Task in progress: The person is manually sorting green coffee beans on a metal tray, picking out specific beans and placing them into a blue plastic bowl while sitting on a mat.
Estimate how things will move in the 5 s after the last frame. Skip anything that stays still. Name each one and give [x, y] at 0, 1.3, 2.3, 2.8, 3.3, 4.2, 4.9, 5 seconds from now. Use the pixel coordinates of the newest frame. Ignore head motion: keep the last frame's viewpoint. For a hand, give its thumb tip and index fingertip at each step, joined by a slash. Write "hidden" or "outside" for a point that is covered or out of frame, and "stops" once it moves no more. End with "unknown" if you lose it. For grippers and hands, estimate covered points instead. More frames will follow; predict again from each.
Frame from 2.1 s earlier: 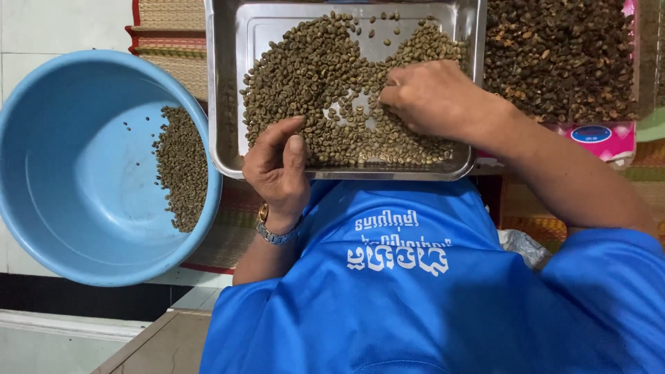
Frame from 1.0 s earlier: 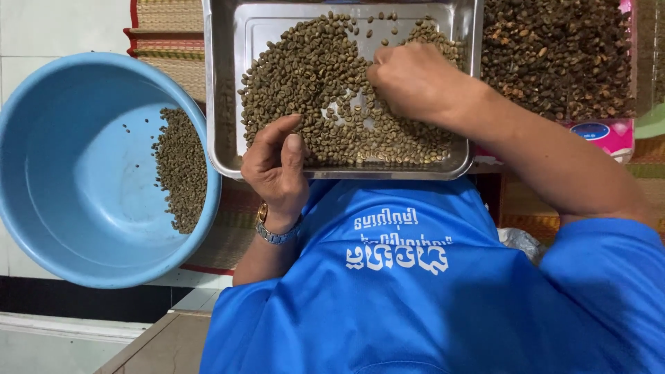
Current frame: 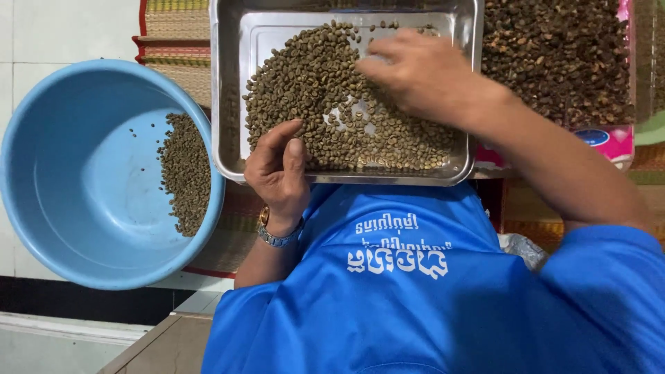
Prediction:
right hand: [385, 66]/[369, 58] [404, 103]/[408, 110] [399, 112]/[401, 109] [371, 109]/[382, 107] [417, 102]/[415, 96] [508, 48]/[504, 15] [399, 90]/[386, 86] [430, 89]/[416, 86]

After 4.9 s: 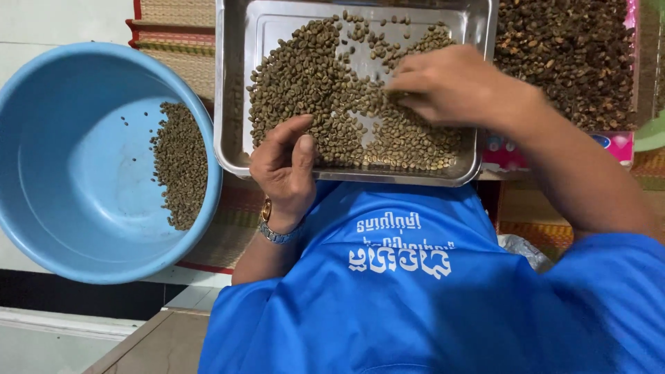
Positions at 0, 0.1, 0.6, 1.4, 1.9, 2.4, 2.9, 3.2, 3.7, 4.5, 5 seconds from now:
right hand: [406, 90]/[393, 85] [438, 89]/[424, 86] [385, 70]/[397, 74] [370, 32]/[372, 41] [375, 38]/[368, 45] unknown

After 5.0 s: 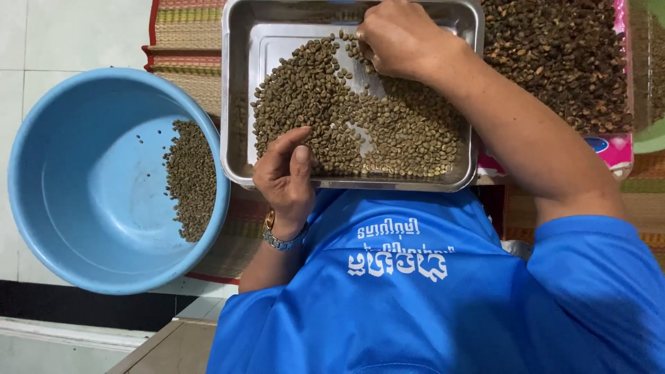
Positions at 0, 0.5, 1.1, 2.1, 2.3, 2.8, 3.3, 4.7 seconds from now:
left hand: [306, 148]/[303, 129] [306, 147]/[305, 130] [307, 148]/[305, 129] [304, 146]/[303, 127] [303, 149]/[303, 129] [306, 149]/[303, 130] [331, 124]/[339, 124] [339, 121]/[336, 128]
right hand: [382, 48]/[374, 49] outside/[411, 4] [388, 54]/[381, 47] [532, 43]/[516, 22] [416, 82]/[402, 75] [417, 99]/[402, 94] [411, 164]/[410, 161] [380, 195]/[382, 183]

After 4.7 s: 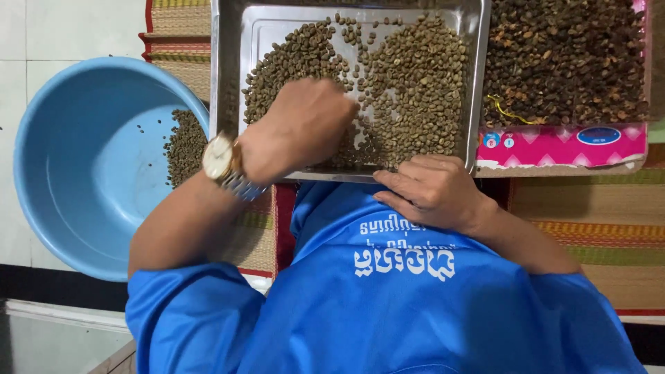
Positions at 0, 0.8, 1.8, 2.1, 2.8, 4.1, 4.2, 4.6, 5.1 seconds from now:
green coffee beans: [356, 98] [359, 97] [368, 120] [368, 112] [360, 107] [347, 101] [347, 103] [354, 102] [359, 118]
left hand: [336, 111]/[332, 118] [379, 73]/[379, 72] [434, 45]/[437, 53] [376, 70]/[381, 79] [364, 79]/[363, 82] [317, 65]/[324, 57] [326, 65]/[337, 58] [373, 56]/[376, 66] [430, 26]/[433, 46]
right hand: [377, 189]/[379, 176] [381, 187]/[381, 173] [376, 192]/[378, 178] [380, 188]/[380, 174] [378, 188]/[377, 175] [391, 75]/[394, 77] [395, 66]/[398, 63] [458, 35]/[448, 21] [494, 21]/[474, 31]

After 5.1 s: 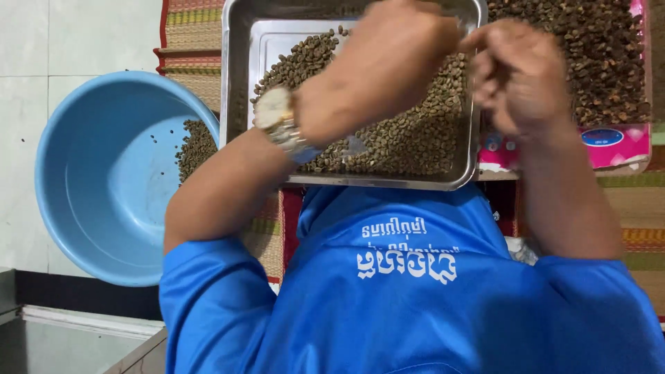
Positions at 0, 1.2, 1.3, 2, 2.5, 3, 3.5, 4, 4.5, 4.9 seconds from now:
green coffee beans: [369, 123] [360, 101] [360, 102] [358, 100] [365, 96] [359, 104] [362, 99] stops
left hand: [439, 33]/[442, 53] [309, 139]/[304, 127] [307, 138]/[303, 127] [298, 146]/[296, 128] [289, 143]/[291, 131] [298, 137]/[304, 134] [327, 138]/[327, 140] [339, 129]/[342, 135] [302, 117]/[311, 110] [227, 127]/[224, 112]
right hand: [502, 28]/[482, 38] [407, 60]/[408, 67] [408, 57]/[412, 66] [511, 43]/[503, 27] [347, 134]/[337, 125] [424, 108]/[416, 100] [363, 142]/[364, 147] [381, 133]/[379, 133] [387, 111]/[385, 111] [382, 92]/[389, 107]

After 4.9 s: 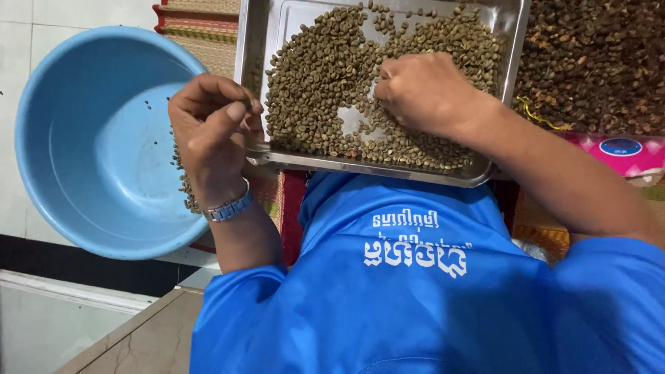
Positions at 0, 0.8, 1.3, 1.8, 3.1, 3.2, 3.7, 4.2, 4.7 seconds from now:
left hand: [238, 110]/[236, 93] [316, 125]/[314, 122] [364, 142]/[352, 142] [308, 106]/[316, 113] [355, 126]/[346, 126] [362, 91]/[358, 104] [586, 28]/[634, 17] [403, 45]/[416, 45] [281, 112]/[267, 93]
right hand: [399, 83]/[404, 100] [388, 93]/[387, 97] [421, 87]/[422, 85] [409, 88]/[395, 95] [445, 58]/[427, 73] [498, 30]/[478, 46] [654, 20]/[664, 7] [419, 131]/[414, 134] [379, 103]/[387, 102]

